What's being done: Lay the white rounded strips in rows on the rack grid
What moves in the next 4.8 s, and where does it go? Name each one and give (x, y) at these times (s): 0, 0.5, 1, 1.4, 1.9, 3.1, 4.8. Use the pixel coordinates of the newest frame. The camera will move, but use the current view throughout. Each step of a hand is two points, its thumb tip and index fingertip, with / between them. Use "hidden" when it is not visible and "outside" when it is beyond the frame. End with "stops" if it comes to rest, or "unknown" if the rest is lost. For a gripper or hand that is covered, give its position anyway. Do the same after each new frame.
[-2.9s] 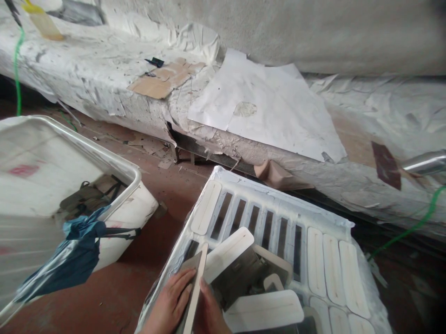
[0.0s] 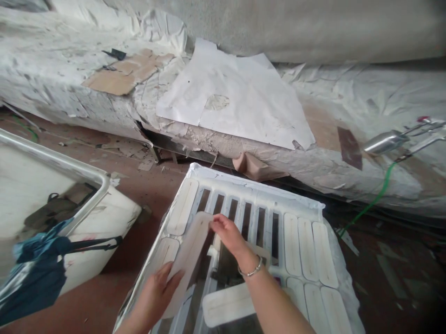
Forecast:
white rounded strip with olive pouch: (187, 263) (173, 288) (172, 286) (171, 279) (175, 290) (176, 294) (179, 280)
white rounded strip with olive pouch: (233, 303) (233, 303) (233, 303) (233, 303) (233, 303) (233, 303) (188, 305)
right hand: (210, 223)/(210, 223) (183, 298)/(184, 284) (181, 290)/(179, 280) (178, 278)/(180, 277) (186, 283)/(188, 290) (184, 283)/(183, 293) (205, 313)/(198, 299)

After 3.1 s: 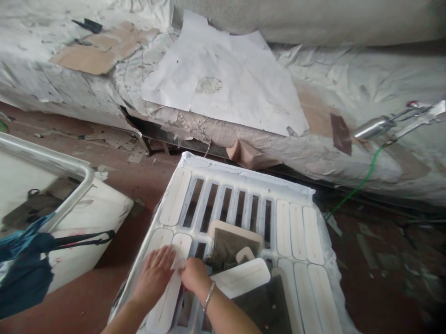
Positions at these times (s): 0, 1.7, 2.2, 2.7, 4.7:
white rounded strip with olive pouch: (171, 280) (174, 267) stops
white rounded strip with olive pouch: (238, 279) (185, 290) (192, 279) (191, 285) (191, 285)
left hand: (168, 268)/(173, 253) (171, 298)/(172, 292) (190, 266)/(190, 270) (184, 273)/(185, 282) (194, 285)/(192, 255)
right hand: (180, 269)/(179, 279) (201, 296)/(194, 283) (200, 280)/(197, 274) (200, 277)/(202, 283) (201, 275)/(199, 286)

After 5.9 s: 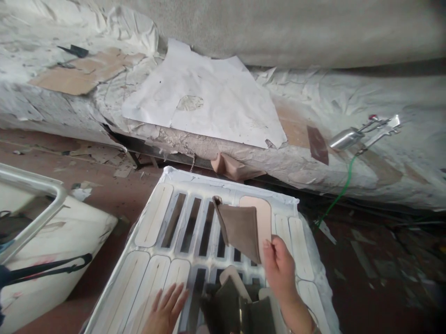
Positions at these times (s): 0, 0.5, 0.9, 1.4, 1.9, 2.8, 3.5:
white rounded strip with olive pouch: (249, 228) (178, 223) (185, 227) (181, 218) (175, 210) (171, 218) (177, 215)
left hand: (181, 320)/(189, 293) (177, 263)/(173, 238) (185, 249)/(187, 238) (171, 225)/(175, 224) (170, 215)/(168, 220) (163, 213)/(161, 216) (164, 239)/(166, 225)
right hand: (264, 242)/(264, 250) (178, 239)/(170, 236) (185, 230)/(178, 234) (181, 205)/(181, 214) (165, 225)/(180, 217) (182, 222)/(181, 222) (239, 284)/(238, 275)

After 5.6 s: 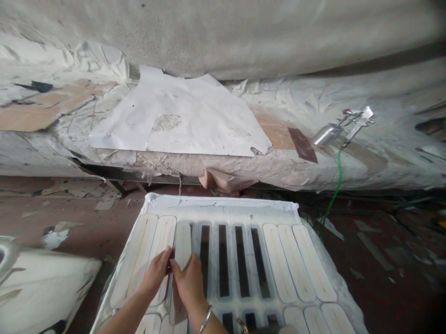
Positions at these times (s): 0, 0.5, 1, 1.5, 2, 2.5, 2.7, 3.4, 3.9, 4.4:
white rounded strip with olive pouch: outside outside outside outside outside outside (204, 305) (209, 264) (203, 263) (203, 261)
left hand: (170, 248)/(178, 254) (174, 247)/(169, 258) (176, 267)/(178, 247) (177, 299)/(178, 276) outside (197, 322)/(195, 317) (189, 280)/(185, 282) (201, 240)/(197, 250) (198, 242)/(193, 253) (189, 248)/(190, 241)
right hand: (174, 261)/(188, 253) (189, 253)/(190, 254) (188, 250)/(190, 251) outside outside (245, 322)/(238, 301) (213, 294)/(212, 279) (217, 263)/(210, 267) (206, 266)/(209, 264) (210, 264)/(210, 269)

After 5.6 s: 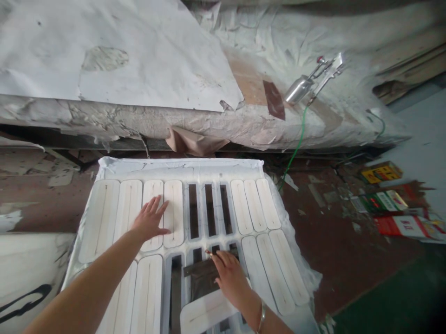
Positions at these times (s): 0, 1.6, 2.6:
white rounded strip with olive pouch: (207, 311) (166, 296) (176, 305)
left hand: (169, 231)/(166, 202) (158, 289)/(159, 292) (164, 299)/(162, 315)
right hand: (219, 282)/(213, 260) (182, 319)/outside (188, 298)/(186, 301)

